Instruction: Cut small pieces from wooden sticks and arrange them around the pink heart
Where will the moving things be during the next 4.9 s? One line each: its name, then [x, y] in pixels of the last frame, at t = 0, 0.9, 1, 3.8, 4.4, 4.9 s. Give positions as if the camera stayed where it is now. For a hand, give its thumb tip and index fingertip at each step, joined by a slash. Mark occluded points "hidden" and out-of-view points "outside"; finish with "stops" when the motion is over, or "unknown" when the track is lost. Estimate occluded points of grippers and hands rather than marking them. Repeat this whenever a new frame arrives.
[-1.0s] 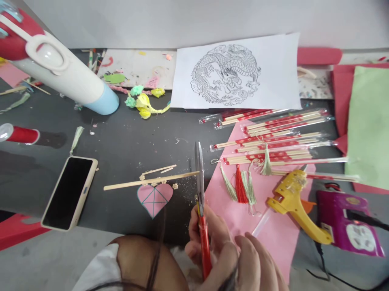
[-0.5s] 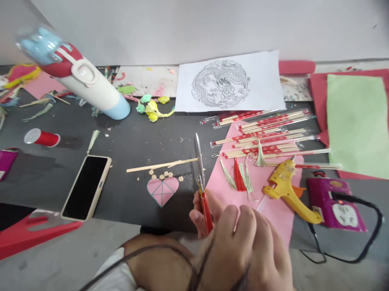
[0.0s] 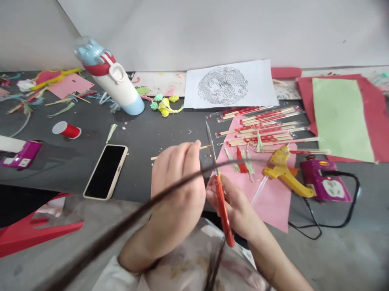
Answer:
scissors with red and yellow handles: [217, 172] [230, 196] [230, 197] hidden [206, 172] [209, 176]
long wooden stick: [181, 153] [208, 181] [208, 181] hidden [172, 153] [174, 154]
left hand: [196, 165]/[203, 145] [204, 183]/[204, 197] [204, 184]/[203, 198] unknown
right hand: [207, 190]/[213, 194] [216, 225]/[229, 207] [216, 227]/[229, 208] unknown

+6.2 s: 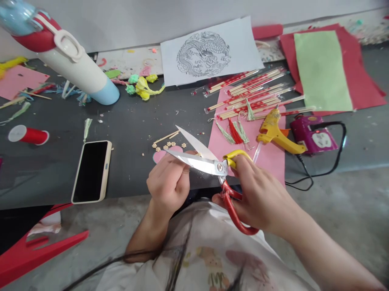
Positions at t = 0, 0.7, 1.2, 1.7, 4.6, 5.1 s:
left hand: [185, 160]/[197, 158] [186, 157]/[192, 165] [191, 153]/[193, 163] [194, 146]/[196, 153] unknown
right hand: [215, 187]/[229, 176] [213, 182]/[227, 179] [212, 185]/[232, 184] [214, 175]/[229, 181] unknown

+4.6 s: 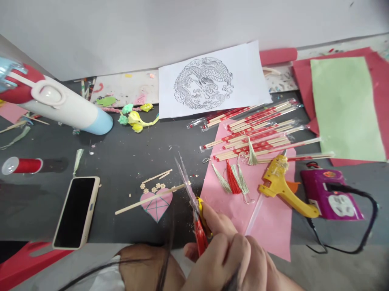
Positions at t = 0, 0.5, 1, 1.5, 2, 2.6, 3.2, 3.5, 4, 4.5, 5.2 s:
scissors with red and yellow handles: hidden hidden [200, 204] [199, 206] [201, 206] [203, 203] [207, 218] [213, 242] [218, 222] [216, 220] [217, 213]
long wooden stick: hidden hidden [146, 207] [181, 183] [184, 178] [178, 167] hidden hidden hidden [154, 173] [154, 173]

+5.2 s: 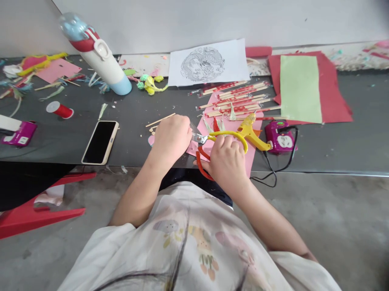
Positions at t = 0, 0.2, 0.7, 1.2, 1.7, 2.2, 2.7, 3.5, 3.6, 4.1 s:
scissors with red and yellow handles: [201, 139] [201, 139] [205, 132] [202, 128] [197, 130] [199, 135] [197, 135] [208, 105] [207, 102] [204, 100]
left hand: [185, 128]/[185, 133] [185, 128]/[184, 134] [197, 141]/[187, 155] [199, 152]/[193, 155] [188, 153]/[189, 155] [182, 126]/[185, 125] [186, 125]/[189, 126] [179, 123]/[178, 122] [179, 124]/[179, 124] [180, 129]/[180, 129]
right hand: [199, 157]/[217, 146] [198, 157]/[216, 145] [202, 151]/[220, 142] [204, 147]/[214, 141] [214, 139]/[213, 141] [221, 145]/[216, 143] [219, 145]/[214, 144] [208, 115]/[207, 125] [208, 112]/[202, 123] [208, 118]/[199, 123]

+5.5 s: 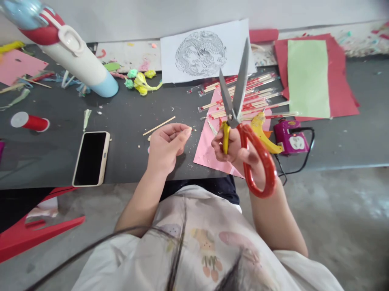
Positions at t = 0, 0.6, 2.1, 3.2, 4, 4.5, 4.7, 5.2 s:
scissors with red and yellow handles: [233, 120] [205, 145] hidden [232, 125] [231, 122] [232, 122] [231, 124] [234, 126]
tiny wooden piece: [190, 129] hidden [194, 130] [187, 120] stops
left hand: [194, 129]/[190, 132] [190, 132]/[186, 129] [195, 132]/[192, 133] [179, 118]/[182, 118] [182, 121]/[186, 122] [178, 120]/[181, 120] [184, 121]/[185, 122] [178, 118]/[179, 120]
right hand: [234, 151]/[223, 143] [204, 174]/[212, 155] unknown

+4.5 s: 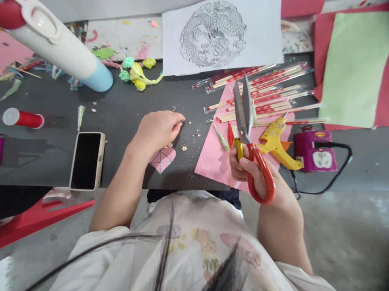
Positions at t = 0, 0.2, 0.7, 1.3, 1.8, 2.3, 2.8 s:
scissors with red and yellow handles: [244, 136] [242, 137] [246, 141] [245, 146] [233, 152] [217, 172] [211, 176]
short wooden stick: hidden hidden hidden [168, 135] [168, 134] [176, 139] [184, 164]
left hand: [179, 124]/[183, 122] [186, 125]/[188, 125] [179, 121]/[180, 122] [157, 129]/[160, 130] [165, 135]/[164, 140] [175, 145]/[172, 145] [184, 165]/[181, 163]
right hand: [237, 157]/[231, 155] [235, 160]/[230, 155] [238, 163]/[232, 159] [230, 165]/[231, 166] [221, 170]/[222, 171] [204, 195]/[215, 182] [199, 201]/[213, 186]

